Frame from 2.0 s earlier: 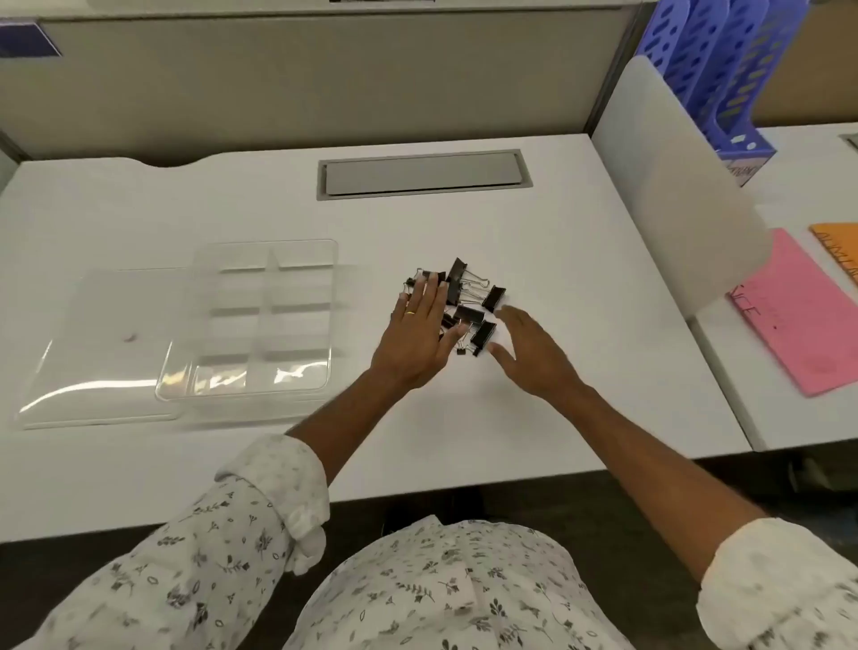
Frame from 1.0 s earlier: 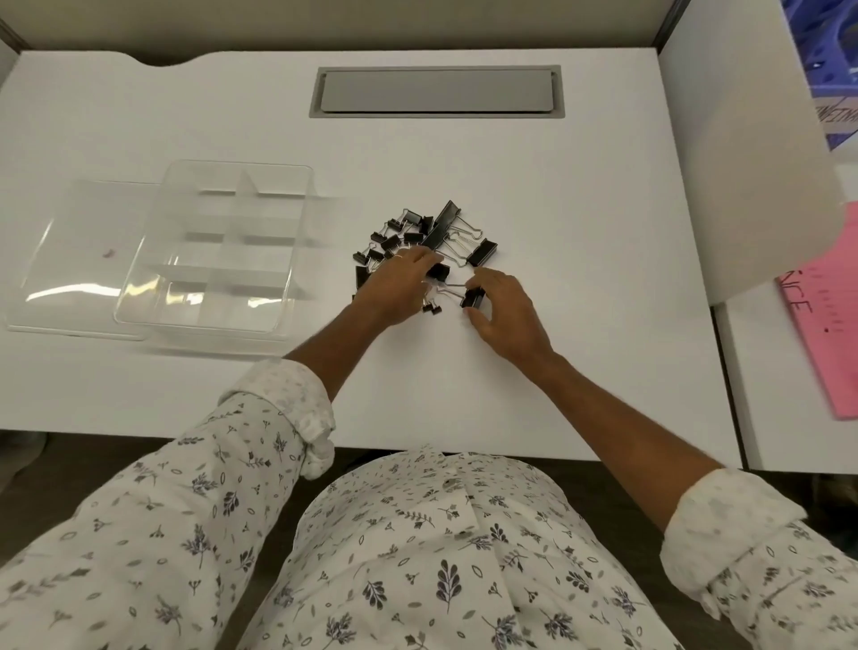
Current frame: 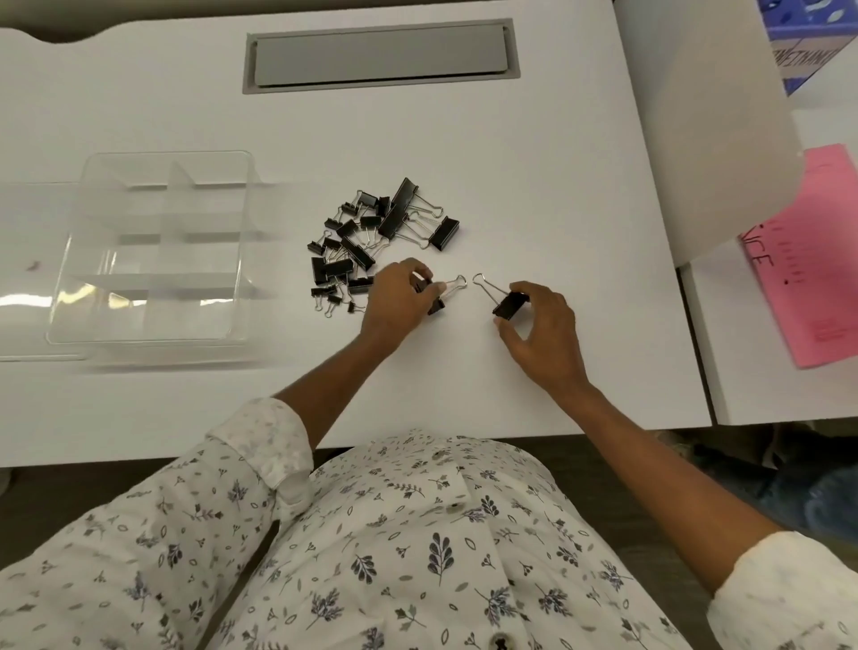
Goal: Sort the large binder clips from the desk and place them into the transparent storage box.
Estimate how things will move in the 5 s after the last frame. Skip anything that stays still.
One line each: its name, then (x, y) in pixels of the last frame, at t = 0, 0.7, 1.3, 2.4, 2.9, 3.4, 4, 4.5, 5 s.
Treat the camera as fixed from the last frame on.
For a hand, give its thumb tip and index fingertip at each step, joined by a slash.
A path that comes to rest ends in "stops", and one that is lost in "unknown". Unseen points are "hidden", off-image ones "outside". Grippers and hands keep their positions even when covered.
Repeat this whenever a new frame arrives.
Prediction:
large black binder clip: (509, 306) (508, 319) stops
large black binder clip: (429, 295) (453, 323) stops
large black binder clip: (444, 233) (444, 233) (440, 244) (511, 278) (512, 277) (512, 274) (513, 272) (506, 267) (506, 267)
large black binder clip: (391, 224) (391, 224) (393, 226) (388, 246) (384, 253) (414, 241) (451, 273) stops
left hand: (444, 282)/(429, 278) (462, 313)/(444, 294) (370, 245)/(393, 214) (385, 246)/(391, 239) (359, 259)/(396, 241) (405, 254)/(421, 225) (425, 283)/(448, 251) (413, 287)/(409, 253) (409, 284)/(408, 250)
right hand: (501, 320)/(516, 289) (491, 322)/(506, 299) (439, 264)/(442, 238) (520, 294)/(494, 265) (527, 292)/(499, 262) (541, 288)/(506, 261) (548, 282)/(509, 254) (480, 231)/(444, 208) (436, 215)/(415, 190)

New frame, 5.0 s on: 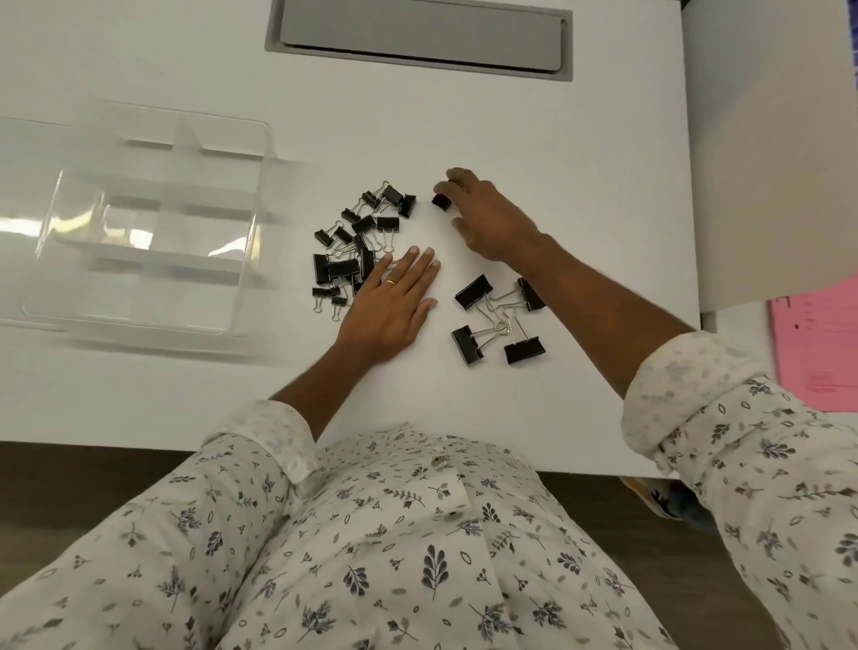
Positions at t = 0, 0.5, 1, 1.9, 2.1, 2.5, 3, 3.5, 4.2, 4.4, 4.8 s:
large black binder clip: (442, 200) (518, 184) (563, 318) (549, 332) stops
medium black binder clip: hidden hidden hidden (364, 266) (364, 266) (364, 266) (365, 279) (395, 252) (523, 225) stops
medium black binder clip: (322, 268) (322, 268) (322, 268) (322, 268) (322, 268) (316, 261) (307, 252) (299, 243) (433, 241) (459, 228) (472, 220)
left hand: (427, 296)/(430, 258) (428, 295)/(429, 258) (427, 298)/(429, 261) (377, 327)/(358, 281) (356, 328)/(339, 285) (308, 297)/(308, 249) (299, 282)/(313, 262) (287, 257)/(309, 233) (437, 247)/(428, 231) (466, 231)/(457, 217) (482, 219)/(468, 209)
right hand: (463, 223)/(444, 191) (511, 211)/(533, 173) (556, 338)/(573, 305) (531, 332)/(520, 315) (454, 333)/(444, 314) (382, 323)/(372, 305) (365, 295)/(357, 274) (386, 263)/(393, 236) (524, 247)/(525, 214) (533, 244)/(541, 213) (519, 241)/(533, 214)

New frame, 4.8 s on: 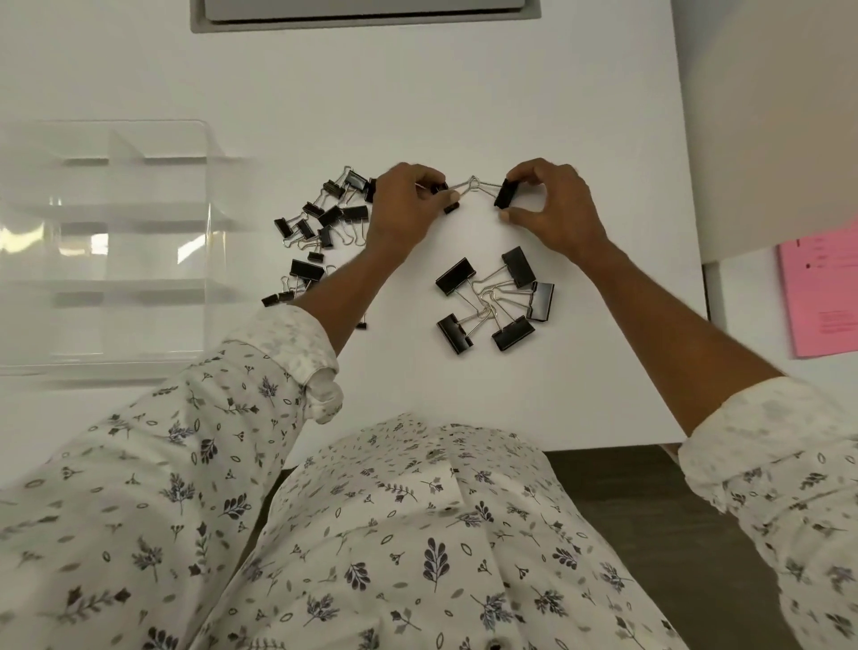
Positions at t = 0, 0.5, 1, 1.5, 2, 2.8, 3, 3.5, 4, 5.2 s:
medium black binder clip: (307, 271) (307, 271) (308, 269) (301, 271) (321, 260) (483, 222) stops
medium black binder clip: (321, 304) (321, 304) (321, 304) (321, 304) (321, 304) (310, 309) (306, 302) (384, 209) (447, 155) (442, 161)
left hand: (456, 195)/(440, 186) (364, 220)/(373, 204) (284, 282)/(287, 249) (283, 282)/(285, 229) (305, 266)/(273, 208) (326, 317)/(315, 299) (322, 306)/(316, 291) (399, 224)/(397, 189) (436, 173)/(474, 122) (307, 270)/(316, 243)
right hand: (498, 215)/(510, 182) (452, 214)/(452, 184) (339, 286)/(329, 261) (330, 296)/(308, 256) (327, 279)/(314, 244) (481, 220)/(501, 215) (480, 218)/(503, 215) (491, 213)/(510, 215) (528, 223)/(537, 221) (390, 254)/(355, 228)

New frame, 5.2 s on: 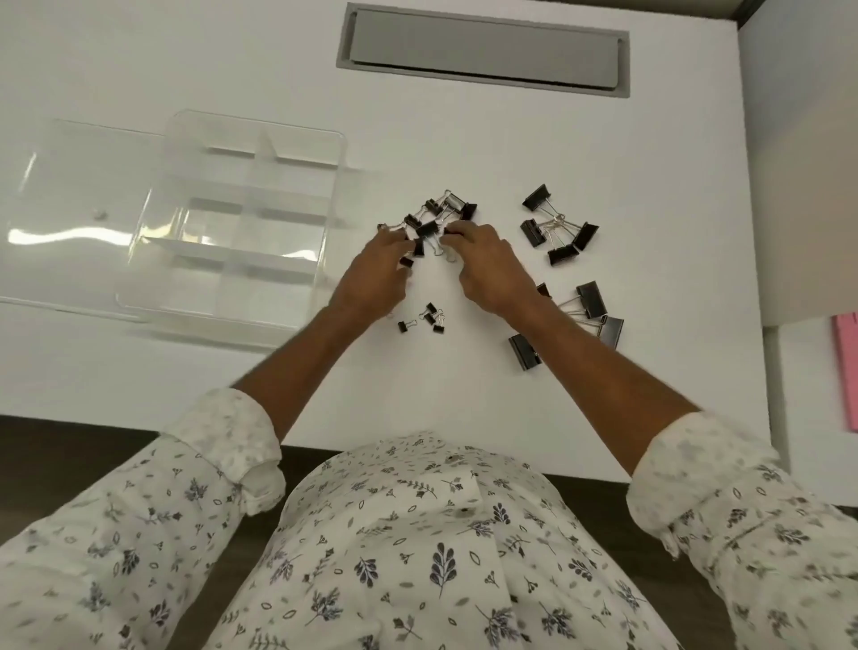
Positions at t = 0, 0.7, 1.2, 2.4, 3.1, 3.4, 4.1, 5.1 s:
small black binder clip: (449, 233) (485, 291) (468, 311) (475, 319) stops
small black binder clip: (428, 229) (428, 229) (434, 227) (444, 284) stops
small black binder clip: (468, 212) (468, 212) (468, 212) (495, 276) stops
small black binder clip: (453, 202) (453, 202) (453, 202) (465, 246) (471, 250) (469, 266) hidden (477, 265)
small black binder clip: hidden hidden hidden hidden (417, 268) (417, 268) (422, 272) (461, 233)
left hand: (401, 271)/(413, 249) (404, 306)/(395, 270) (420, 249)/(423, 230) (460, 290)/(443, 263) (408, 304)/(408, 292) (382, 339)/(378, 319) (378, 348)/(371, 321) (400, 239)/(400, 222)
right hand: (476, 270)/(448, 242) (463, 289)/(496, 283) (459, 297)/(476, 293) (501, 290)/(479, 256) (477, 265)/(466, 255) (465, 273)/(449, 262) (423, 280)/(426, 272) (451, 217)/(438, 193)

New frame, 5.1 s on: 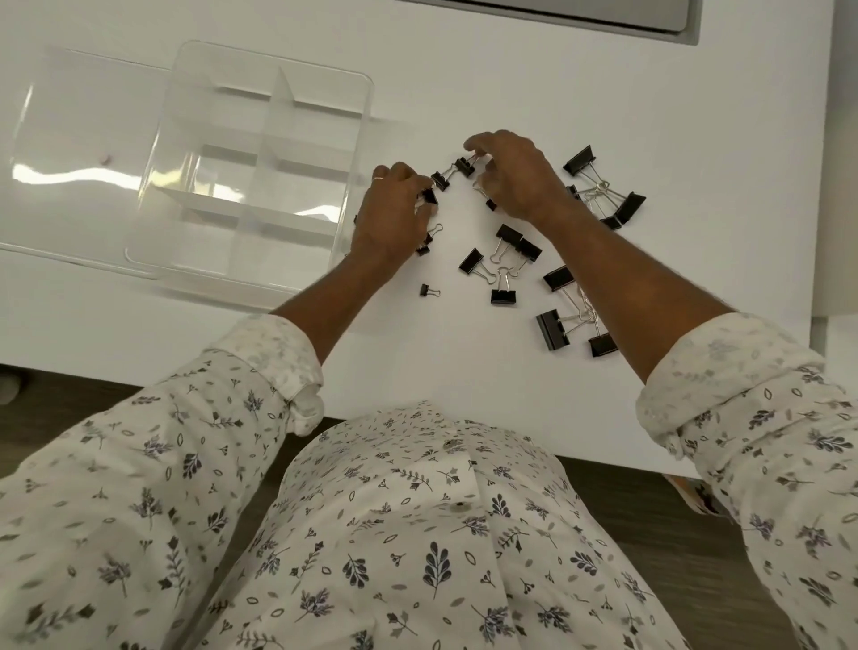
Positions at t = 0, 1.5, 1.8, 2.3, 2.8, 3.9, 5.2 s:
small black binder clip: (491, 202) (491, 202) hidden hidden hidden (491, 172) (490, 173)
small black binder clip: (464, 166) (510, 154) (509, 155) (509, 157) (508, 158) hidden (493, 153)
small black binder clip: (440, 181) (440, 181) (469, 148) (470, 180) stops
small black binder clip: (429, 197) (446, 165) hidden hidden hidden (442, 160) (442, 160)
small black binder clip: hidden (431, 129) (431, 130) (430, 131) (429, 132) (451, 139) (451, 139)
left hand: (427, 202)/(427, 182) (448, 161)/(450, 144) (441, 144)/(434, 140) (448, 179)/(447, 166) (442, 142)/(432, 127) (415, 153)/(435, 141) (361, 274)/(357, 246)
right hand: (483, 179)/(471, 151) (493, 161)/(492, 145) (474, 154)/(474, 140) (488, 171)/(472, 175) (485, 177)/(491, 156) (466, 189)/(495, 155) (415, 237)/(390, 219)

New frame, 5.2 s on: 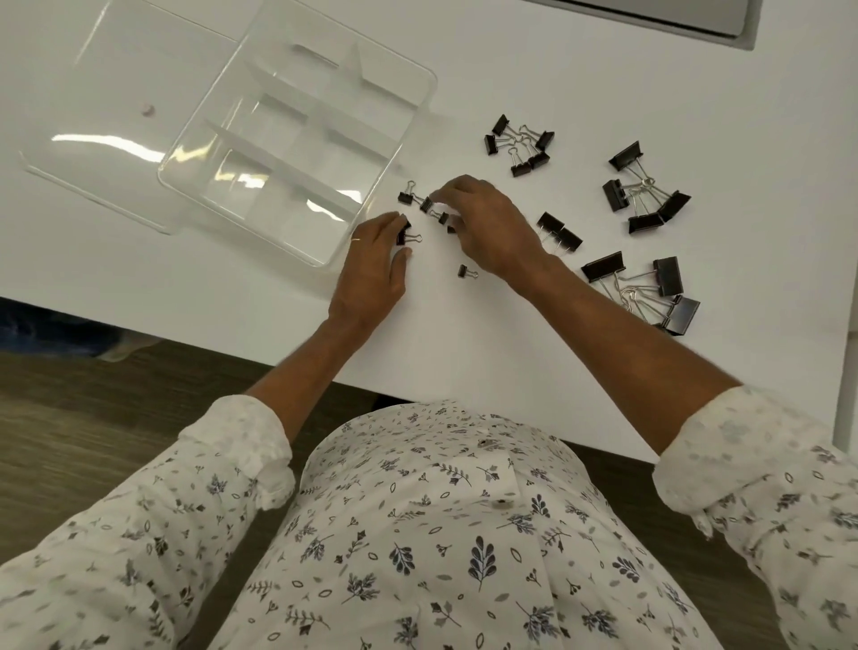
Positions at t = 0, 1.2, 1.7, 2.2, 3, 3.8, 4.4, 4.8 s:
left hand: (403, 250)/(400, 222) (297, 213)/(246, 176) (388, 277)/(381, 233) (413, 295)/(412, 259) (407, 281)/(403, 243) (405, 267)/(398, 226) (417, 234)/(420, 191) (402, 230)/(426, 182)
right hand: (460, 217)/(437, 197) (356, 189)/(389, 126) (456, 204)/(448, 186) (465, 293)/(458, 270) (479, 274)/(453, 241) (457, 279)/(452, 260) (469, 229)/(469, 213) (473, 226)/(454, 203)

